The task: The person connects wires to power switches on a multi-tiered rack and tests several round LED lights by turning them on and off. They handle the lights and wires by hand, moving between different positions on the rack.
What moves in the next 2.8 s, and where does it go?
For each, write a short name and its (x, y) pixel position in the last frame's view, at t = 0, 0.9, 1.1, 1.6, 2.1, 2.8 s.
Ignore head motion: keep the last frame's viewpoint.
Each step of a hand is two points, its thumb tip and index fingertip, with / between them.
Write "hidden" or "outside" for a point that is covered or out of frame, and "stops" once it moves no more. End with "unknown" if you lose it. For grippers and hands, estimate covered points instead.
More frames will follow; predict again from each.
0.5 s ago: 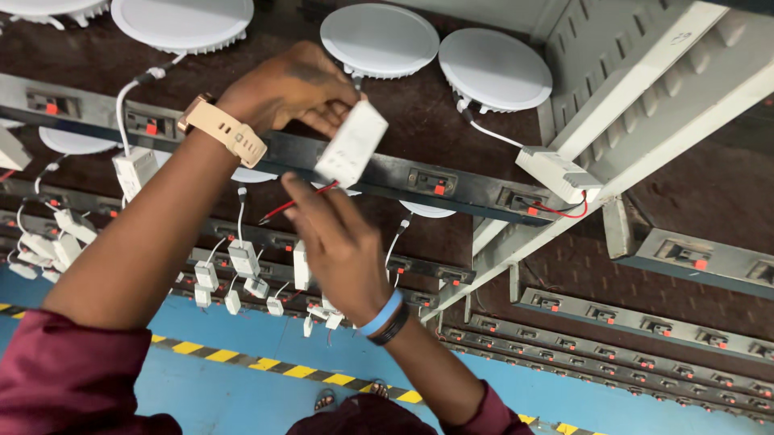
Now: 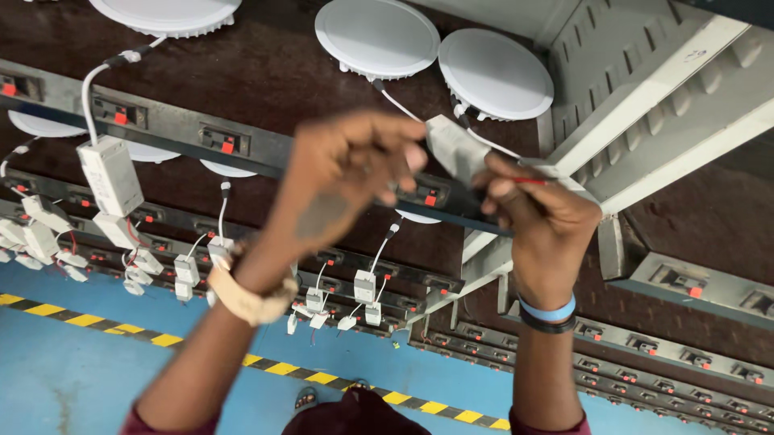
white LED driver box with red and black wires: (460, 151) (450, 166) stops
left hand: (412, 156)/(422, 126) (392, 221)/(407, 236) (405, 223)/(404, 255) (421, 210)/(417, 256) (422, 214)/(417, 256) (439, 217)/(432, 264)
right hand: (497, 182)/(497, 162) (447, 222)/(455, 213) (448, 217)/(455, 210) (442, 218)/(449, 212) (440, 218)/(448, 213) (455, 220)/(458, 213)

